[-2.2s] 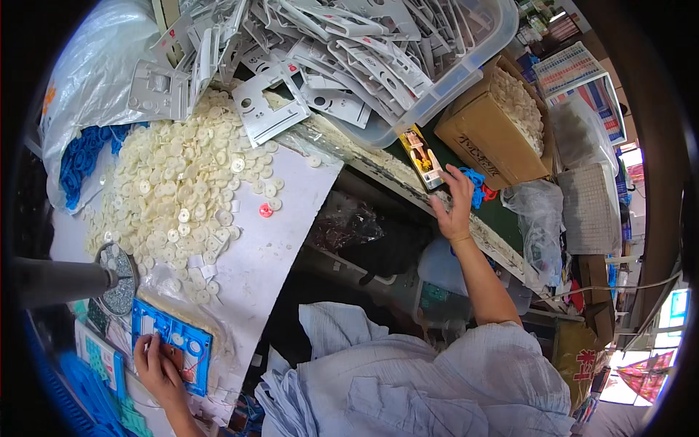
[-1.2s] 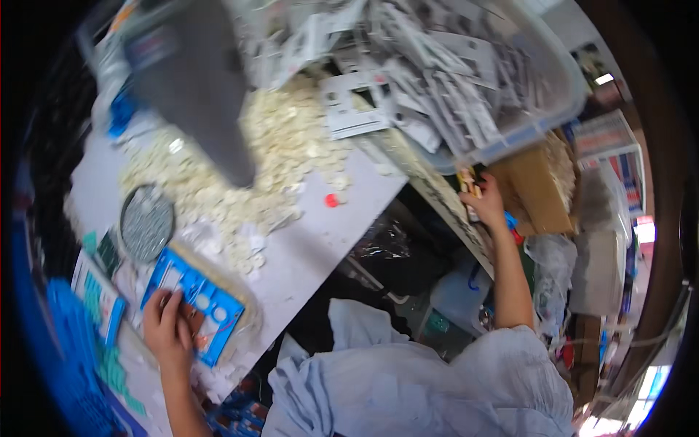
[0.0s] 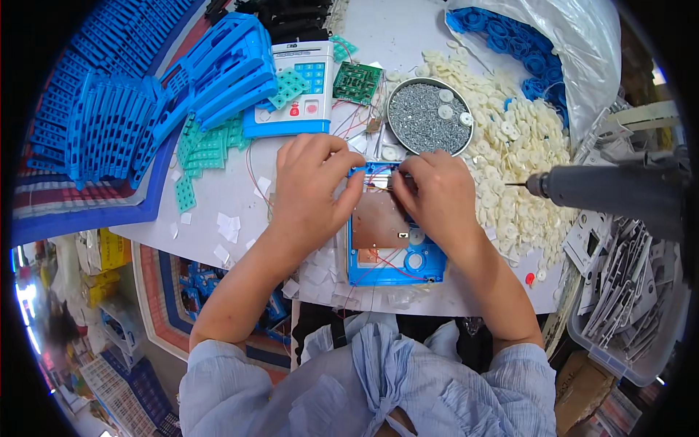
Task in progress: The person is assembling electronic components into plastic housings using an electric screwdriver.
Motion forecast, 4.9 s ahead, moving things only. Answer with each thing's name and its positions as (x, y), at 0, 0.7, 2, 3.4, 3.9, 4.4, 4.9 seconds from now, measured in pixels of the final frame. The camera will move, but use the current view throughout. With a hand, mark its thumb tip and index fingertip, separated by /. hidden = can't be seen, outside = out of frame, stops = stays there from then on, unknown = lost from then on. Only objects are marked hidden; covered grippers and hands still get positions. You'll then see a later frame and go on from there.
black plastic roller module: hidden hidden outside (395, 212) (395, 223) (398, 215) (392, 221)
small wired switch: hidden (395, 185) hidden (379, 193) (378, 195) (381, 204) (381, 198)
left hand: (355, 176)/(357, 164) (382, 187)/(385, 183) (374, 186)/(372, 180) (365, 206)/(368, 196) stops
right hand: (398, 178)/(407, 176) (411, 205)/(407, 158) outside (409, 236)/(407, 165) (420, 212)/(416, 193) (416, 236)/(414, 200) (411, 241)/(407, 202)

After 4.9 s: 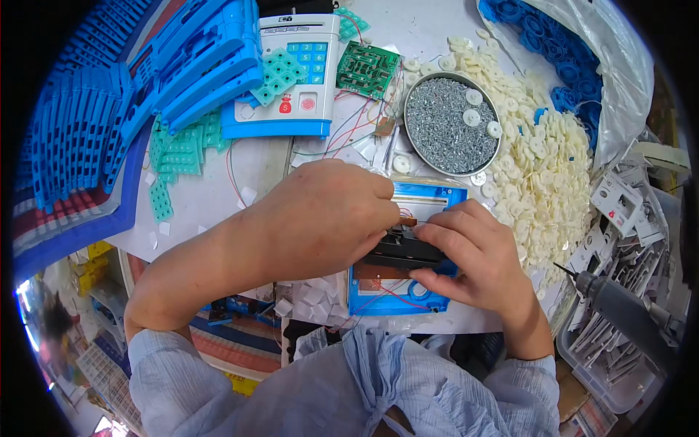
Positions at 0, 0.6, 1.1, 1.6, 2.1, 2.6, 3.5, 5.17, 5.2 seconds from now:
black plastic roller module: (402, 249) (397, 248) (399, 250) (401, 248) (412, 256) (402, 253) (385, 248) (397, 247) (397, 247)
left hand: (371, 234)/(378, 224) (367, 230)/(375, 221) (365, 234)/(372, 226) (372, 234)/(366, 227) (368, 238)/(366, 233) (366, 262)/(368, 252) (376, 234)/(366, 239) (454, 136)/(448, 134) (457, 138)/(450, 136)
right hand: (420, 271)/(422, 232) (398, 293)/(405, 217) (416, 286)/(420, 234) (418, 271)/(420, 231) (414, 269)/(411, 232) (413, 267)/(399, 236) (415, 270)/(399, 237) unknown

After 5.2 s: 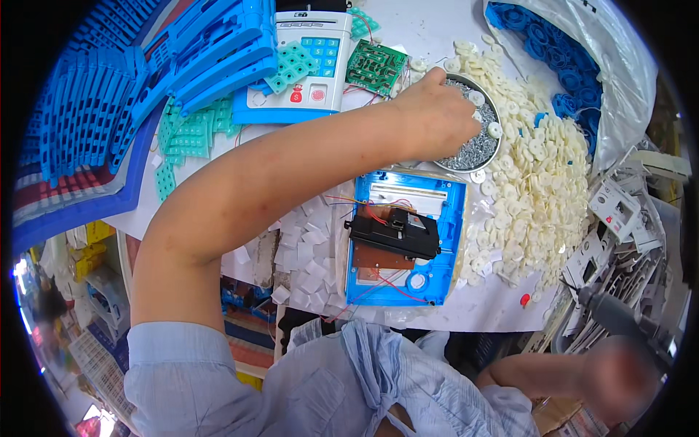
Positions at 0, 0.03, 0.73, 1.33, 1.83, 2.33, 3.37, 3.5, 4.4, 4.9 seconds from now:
grey electric screwdriver: (625, 320) (625, 320) (625, 320) (574, 358) (549, 372) (589, 380) stops
left hand: (456, 136)/(450, 134) (459, 138)/(452, 136) (415, 168)/(418, 160) (409, 288)/(417, 287) (406, 292)/(412, 287) (368, 219)/(366, 198) (385, 219)/(383, 207) (385, 216)/(381, 206) (388, 212)/(376, 208) (384, 224)/(386, 200)

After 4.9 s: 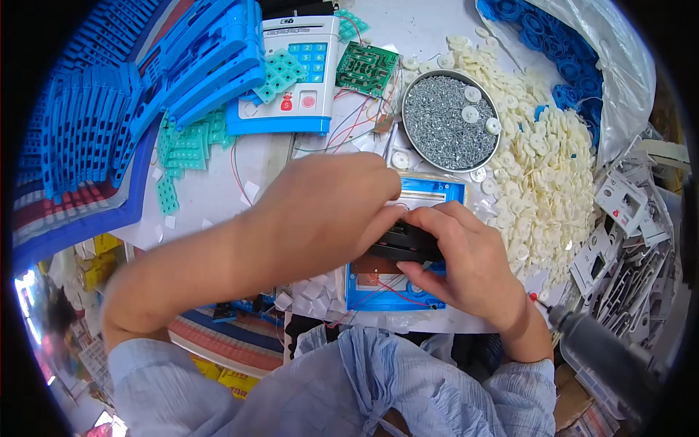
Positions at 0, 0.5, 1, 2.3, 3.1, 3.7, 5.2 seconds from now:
grey electric screwdriver: (606, 358) (606, 358) (626, 254) (560, 325) (506, 309) (481, 327) (623, 193)
black plastic roller module: (402, 241) (404, 239) (401, 245) (397, 239) (391, 249) (400, 249) (404, 266)
left hand: (380, 228)/(381, 205) (362, 258)/(378, 229) (364, 264)/(381, 234) (396, 263)/(395, 227) (376, 279)/(376, 240) (380, 279)/(382, 242) (393, 266)/(397, 191)
right hand: (409, 264)/(410, 215) (451, 394)/(483, 361) (645, 286)/(654, 213) (563, 415)/(596, 329) (436, 373)/(483, 292) (406, 376)/(457, 331) (529, 147)/(549, 139)

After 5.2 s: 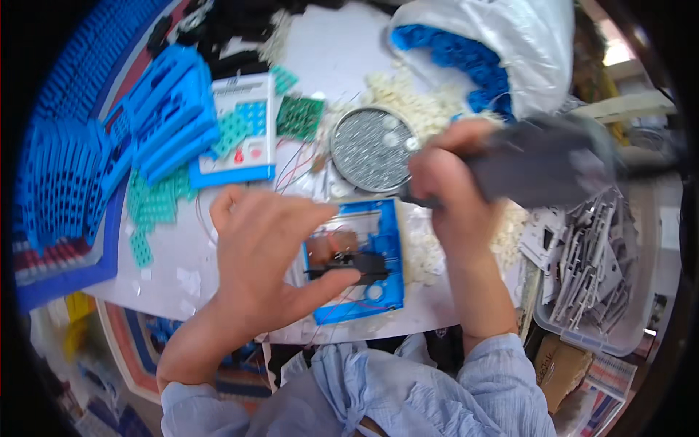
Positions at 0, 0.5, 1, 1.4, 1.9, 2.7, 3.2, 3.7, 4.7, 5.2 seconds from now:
grey electric screwdriver: (530, 166) (498, 117) (532, 213) (468, 277) (456, 282) (512, 267) (564, 225) stops
left hand: (349, 271)/(339, 208) (506, 175)/(520, 53) (369, 255)/(344, 150) (343, 293)/(339, 259) (347, 291)/(338, 260) (335, 271)/(338, 247) (330, 255)/(332, 250) (326, 247)/(325, 243) (326, 240)/(324, 236) (330, 239)/(328, 238)
right hand: (430, 155)/(446, 144) (408, 111)/(435, 98) (439, 204)/(460, 171) (379, 303)/(400, 262) (365, 306)/(388, 269) (520, 337)/(517, 249) (368, 296)/(368, 249) (374, 297)/(359, 258) (350, 244)/(351, 230) (354, 244)/(354, 228)

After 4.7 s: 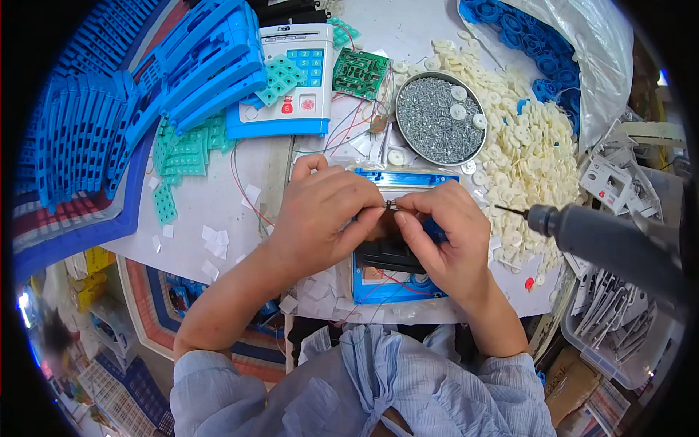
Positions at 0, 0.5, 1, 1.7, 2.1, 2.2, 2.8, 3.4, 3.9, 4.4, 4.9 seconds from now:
small wired switch: (390, 205) (396, 205) (395, 208) (396, 209) (400, 210) (402, 211) (402, 214) (400, 221) (401, 226) (395, 217) (400, 219)
left hand: (374, 212)/(373, 207) (379, 211)/(378, 210) (380, 214)/(379, 215) (378, 215)/(382, 213) (380, 216)/(383, 211) (380, 216)/(385, 212) (380, 218)/(388, 215) (382, 227)/(387, 222) (382, 231)/(385, 228) (378, 222)/(386, 218) (379, 218)/(387, 214)
right hand: (401, 220)/(405, 205) (405, 220)/(409, 203) (403, 225)/(406, 208) (403, 219)/(407, 206) (410, 227)/(415, 208) (410, 228)/(415, 209) (409, 227)/(417, 214) (411, 224)/(413, 225) (411, 226)/(415, 228) (424, 213)/(430, 205) (415, 245)/(418, 218)

